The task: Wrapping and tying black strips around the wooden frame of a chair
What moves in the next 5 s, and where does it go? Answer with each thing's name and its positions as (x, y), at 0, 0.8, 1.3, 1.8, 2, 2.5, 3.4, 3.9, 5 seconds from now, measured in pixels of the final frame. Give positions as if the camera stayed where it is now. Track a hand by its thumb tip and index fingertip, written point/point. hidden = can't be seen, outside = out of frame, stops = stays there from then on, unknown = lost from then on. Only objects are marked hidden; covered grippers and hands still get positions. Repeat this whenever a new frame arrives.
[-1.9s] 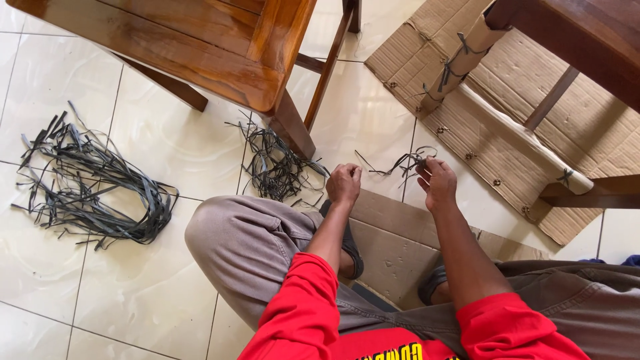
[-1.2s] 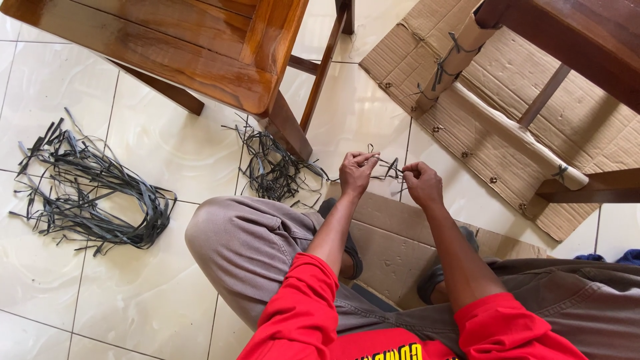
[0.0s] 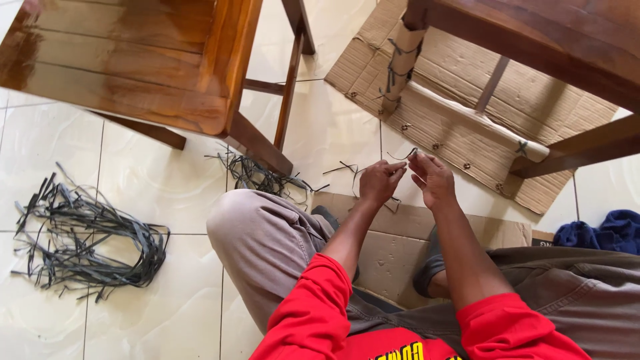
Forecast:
black tying strip: (406, 157) (464, 175) (456, 172) (452, 165) (452, 163) (453, 162) (462, 139) (471, 139) (481, 131)
left hand: (402, 171)/(405, 166) (430, 180)/(433, 175) (464, 141)/(476, 127) (468, 133)/(467, 132) (471, 128)/(464, 133) (471, 127)/(464, 132) (467, 131)/(469, 128) (470, 130)/(472, 127) (472, 137)/(476, 132)
right hand: (419, 155)/(417, 154) (485, 160)/(487, 157) (468, 167)/(472, 167) (468, 143)/(474, 143) (462, 144)/(469, 143) (456, 147)/(464, 148) (459, 146)/(456, 149) (478, 143)/(474, 141) (484, 130)/(484, 130)

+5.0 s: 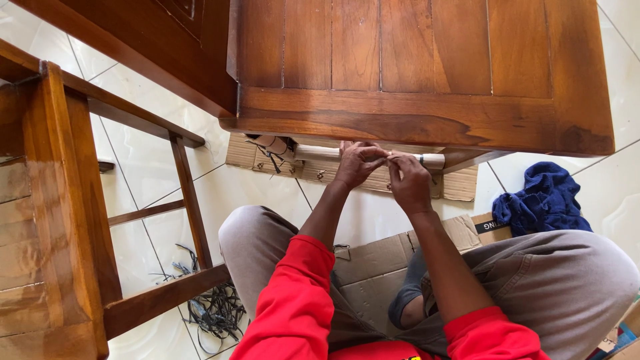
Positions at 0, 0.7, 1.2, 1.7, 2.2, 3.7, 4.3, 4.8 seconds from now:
left hand: (386, 162)/(387, 156) (388, 160)/(391, 151) (387, 164)/(387, 155) (380, 152)/(379, 149) (373, 150)/(371, 146) (381, 161)/(385, 154) stops

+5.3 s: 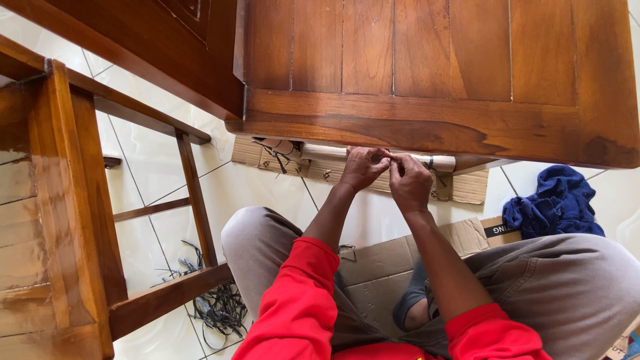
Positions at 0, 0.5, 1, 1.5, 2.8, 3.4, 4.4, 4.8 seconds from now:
black tying strip: (391, 158) (392, 159) (391, 158) (391, 159) (393, 165) (387, 175) (391, 168) (391, 168)
left hand: (388, 162)/(388, 158) (386, 161)/(390, 156) (387, 162)/(389, 157) (387, 161)/(389, 157) (390, 158)/(389, 156) (388, 166)/(387, 153) (308, 218)/(308, 212) (308, 226)/(305, 218)
right hand: (392, 161)/(391, 158) (393, 164)/(392, 159) (394, 163)/(392, 159) (393, 164)/(392, 160) (395, 185)/(395, 188) (392, 198)/(391, 200) (335, 259)/(328, 246) (336, 235)/(331, 229)

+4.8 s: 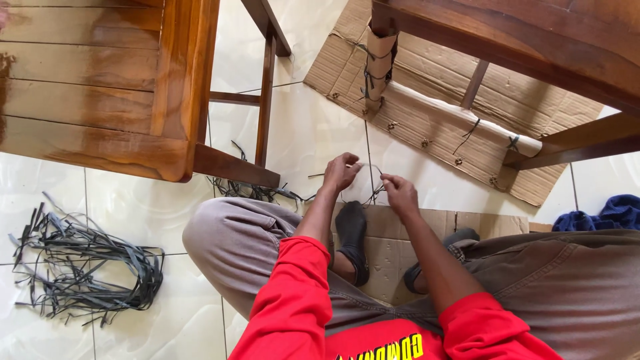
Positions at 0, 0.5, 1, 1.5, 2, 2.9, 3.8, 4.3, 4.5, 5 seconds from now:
black tying strip: (370, 167) (385, 153) (388, 154) (398, 146) (421, 154) (429, 130) (414, 121) (410, 132) (412, 123) (427, 107)
left hand: (360, 167)/(357, 161) (396, 165)/(391, 165) (388, 143)/(385, 143) (385, 138)/(384, 137) (420, 148)/(416, 152) (430, 143)/(430, 139) (420, 101)/(418, 104) (415, 103)/(413, 103) (413, 108)/(412, 104) (422, 104)/(422, 106)
right hand: (385, 184)/(381, 177) (396, 172)/(400, 166) (399, 171)/(401, 167) (440, 163)/(442, 161) (426, 158)/(429, 154) (430, 158)/(429, 159) (418, 128)/(418, 129) (410, 126)/(413, 125) (413, 126)/(414, 124) (433, 106)/(428, 108)

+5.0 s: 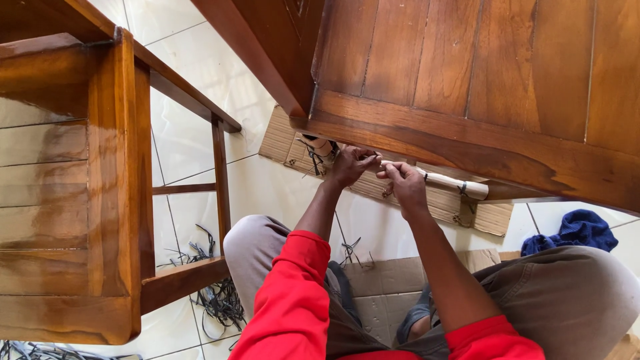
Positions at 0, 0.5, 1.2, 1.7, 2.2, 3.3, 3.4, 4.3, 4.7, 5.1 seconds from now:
right hand: (386, 166)/(382, 168) (384, 177)/(377, 163) (383, 169)/(380, 164) (407, 156)/(406, 153) (400, 158)/(398, 166) (370, 182)/(367, 180) (368, 187)/(365, 185) (380, 178)/(383, 180) (382, 173)/(384, 176) (386, 166)/(388, 167)

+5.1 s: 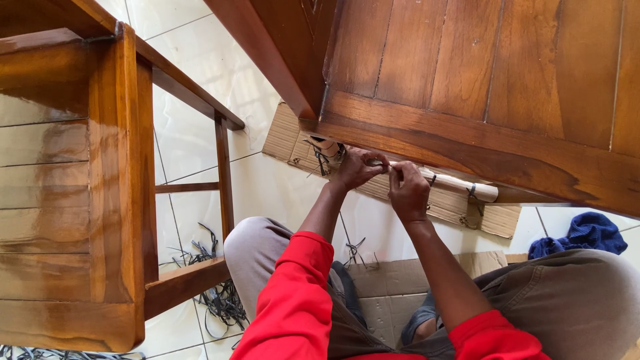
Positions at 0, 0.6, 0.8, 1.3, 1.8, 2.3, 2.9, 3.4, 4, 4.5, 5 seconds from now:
left hand: (385, 170)/(386, 166) (381, 167)/(383, 166) (381, 166)/(384, 165) (387, 168)/(386, 162) (378, 160)/(379, 158) (374, 160)/(376, 152) (380, 159)/(379, 159) (380, 168)/(378, 168) stops
right hand: (390, 167)/(393, 168) (389, 167)/(389, 166) (389, 168)/(389, 168) (390, 166)/(386, 167) (386, 177)/(385, 174) (384, 181)/(382, 180) (387, 177)/(386, 176) (387, 167)/(387, 165) (383, 172)/(381, 168) (386, 173)/(384, 168) (386, 172)/(387, 169)

